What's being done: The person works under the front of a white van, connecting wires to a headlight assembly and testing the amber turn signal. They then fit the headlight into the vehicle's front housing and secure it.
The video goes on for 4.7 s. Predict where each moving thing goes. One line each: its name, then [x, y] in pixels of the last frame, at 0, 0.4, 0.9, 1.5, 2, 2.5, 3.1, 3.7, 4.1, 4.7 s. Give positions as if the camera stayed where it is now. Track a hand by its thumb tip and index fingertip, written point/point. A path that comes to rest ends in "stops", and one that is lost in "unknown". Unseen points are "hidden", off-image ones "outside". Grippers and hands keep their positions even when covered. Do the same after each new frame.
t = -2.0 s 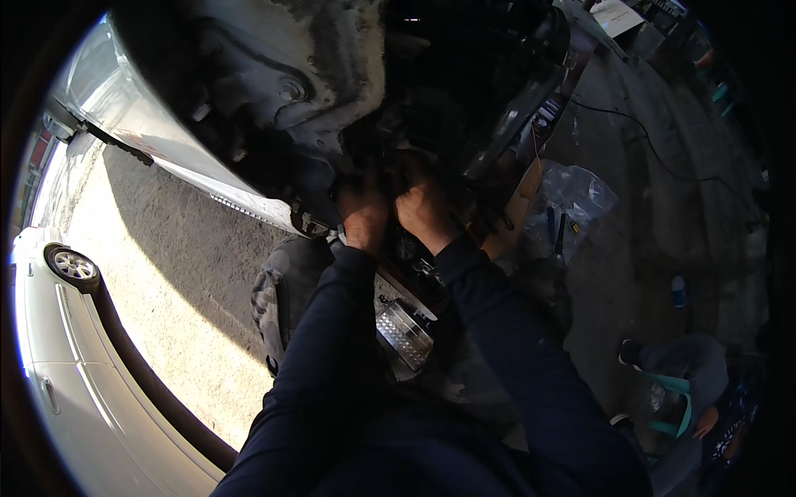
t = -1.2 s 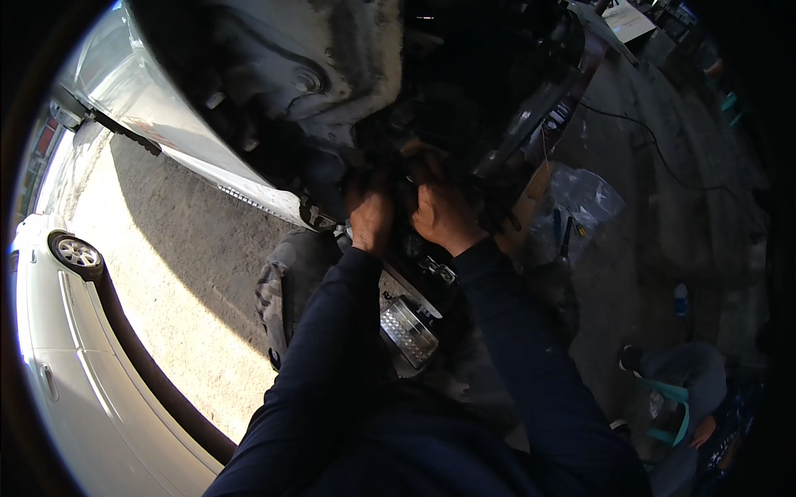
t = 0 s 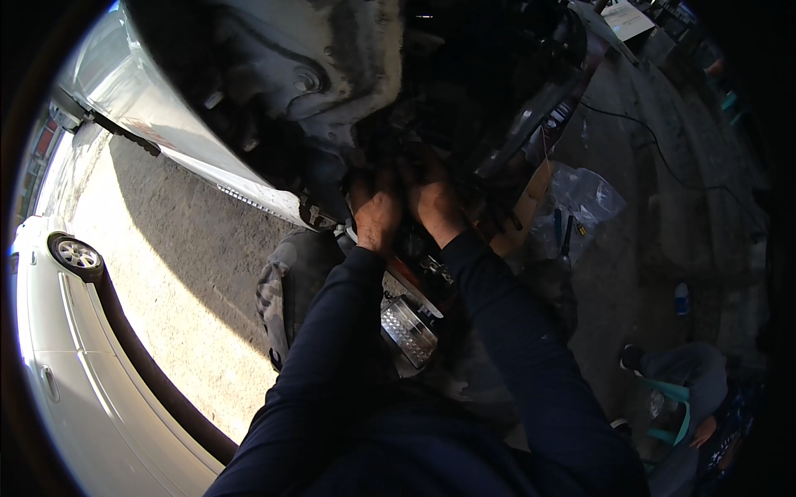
black headlight wiring harness: [398, 174] [397, 172] [402, 174] [421, 180] stops
left hand: [394, 171]/[383, 159] [390, 164]/[389, 170] [394, 163]/[390, 163] [421, 192]/[418, 173] [411, 179]/[396, 148] [407, 166]/[402, 163] [409, 186]/[406, 178] [412, 177]/[410, 167] [412, 178]/[402, 154] [410, 181]/[404, 159]
right hand: [406, 157]/[403, 139] [402, 164]/[403, 150] [421, 188]/[405, 159] [420, 186]/[418, 155] [421, 169]/[424, 143] [428, 168]/[432, 147] [435, 188]/[425, 157] [416, 187]/[411, 159] [418, 180]/[417, 146] [419, 168]/[422, 147]

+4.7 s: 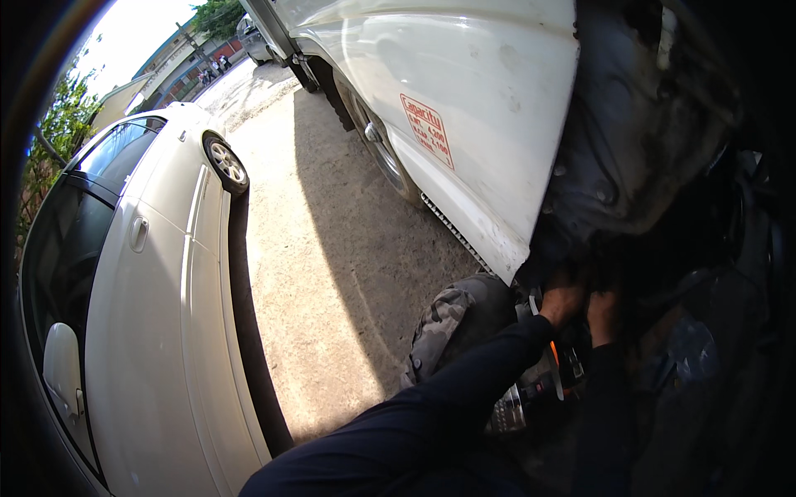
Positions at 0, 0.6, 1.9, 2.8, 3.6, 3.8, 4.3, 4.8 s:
left hand: [581, 279]/[584, 258] [583, 271]/[580, 267] [571, 287]/[576, 266] [582, 256]/[576, 243] [576, 263]/[579, 245] [571, 264]/[573, 249] [586, 267]/[580, 266] [593, 275]/[587, 268]
right hand: [595, 272]/[603, 255] [590, 282]/[595, 262] [587, 295]/[590, 277] [585, 263]/[591, 245] [588, 266]/[592, 248] [595, 266]/[594, 244] [600, 278]/[598, 267] [603, 273]/[601, 262]

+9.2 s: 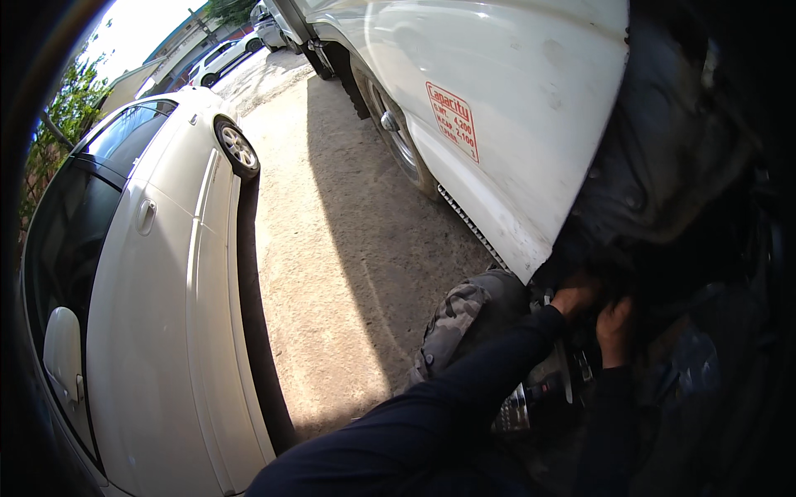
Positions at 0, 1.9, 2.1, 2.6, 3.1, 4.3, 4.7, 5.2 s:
black headlight wiring harness: [606, 288] [595, 277] [597, 271] [593, 268] [589, 272] [593, 264] [591, 270] [585, 271]
left hand: [598, 287]/[597, 280] [596, 264]/[593, 261] [587, 267]/[594, 244] [583, 264]/[590, 241] [573, 274]/[575, 268] [576, 261]/[578, 253] [582, 259]/[581, 261] [579, 269]/[578, 263]
right hand: [612, 291]/[615, 274] [608, 293]/[604, 288] [615, 279]/[620, 266] [608, 268]/[615, 256] [601, 279]/[607, 265] [600, 276]/[605, 263] [598, 279]/[601, 269] [593, 277]/[599, 266]

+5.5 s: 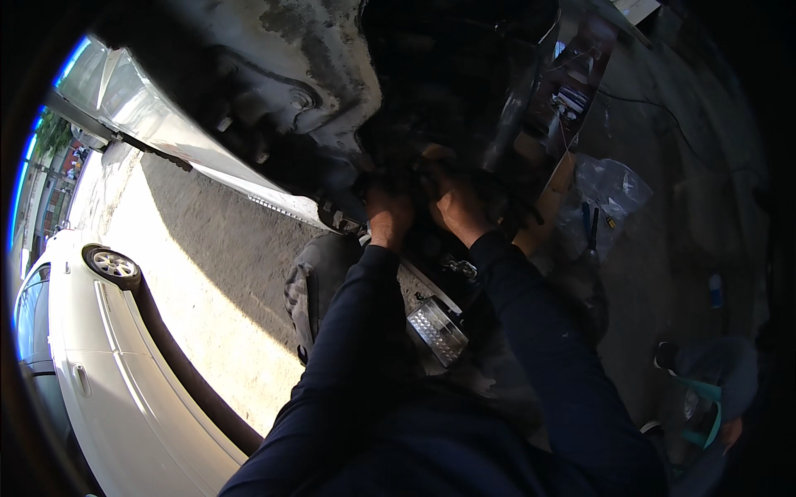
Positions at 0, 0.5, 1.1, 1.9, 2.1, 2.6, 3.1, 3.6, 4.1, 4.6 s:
black headlight wiring harness: [412, 180] [435, 187] [418, 181] [426, 178] [427, 180] [425, 181] [440, 186] [417, 185] [405, 180] [411, 176]
left hand: [405, 176]/[402, 172] [418, 179]/[413, 174] [418, 174]/[414, 173] [430, 180]/[422, 172] [428, 185]/[423, 177] [424, 177]/[419, 168] [435, 191]/[426, 179] [414, 188]/[411, 182] [414, 184]/[414, 178] [410, 183]/[400, 178]
right hand: [428, 176]/[417, 162] [443, 186]/[449, 187] [426, 170]/[427, 160] [431, 166]/[429, 154] [427, 166]/[425, 150] [426, 162]/[422, 147] [444, 188]/[441, 170] [411, 190]/[412, 171] [410, 176]/[406, 162] [424, 177]/[419, 164]

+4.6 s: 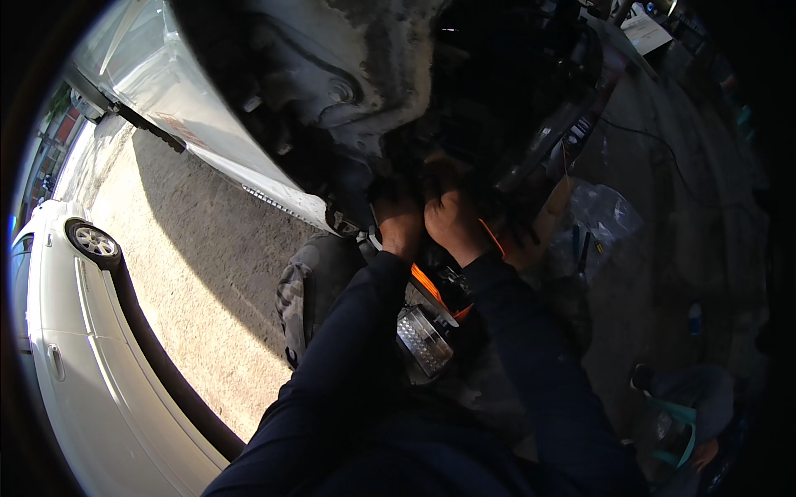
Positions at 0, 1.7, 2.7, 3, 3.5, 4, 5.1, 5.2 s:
left hand: [413, 191]/[403, 184] [411, 187]/[406, 181] [413, 202]/[420, 197] [415, 209]/[416, 196] [414, 195]/[407, 186] [413, 209]/[409, 197] [404, 189]/[397, 180] [409, 187]/[404, 180]
right hand: [431, 187]/[427, 173] [424, 183]/[422, 166] [426, 193]/[421, 180] [430, 185]/[422, 171] [417, 188]/[416, 166] [410, 187]/[409, 166] [421, 199]/[426, 173] [421, 195]/[427, 171]

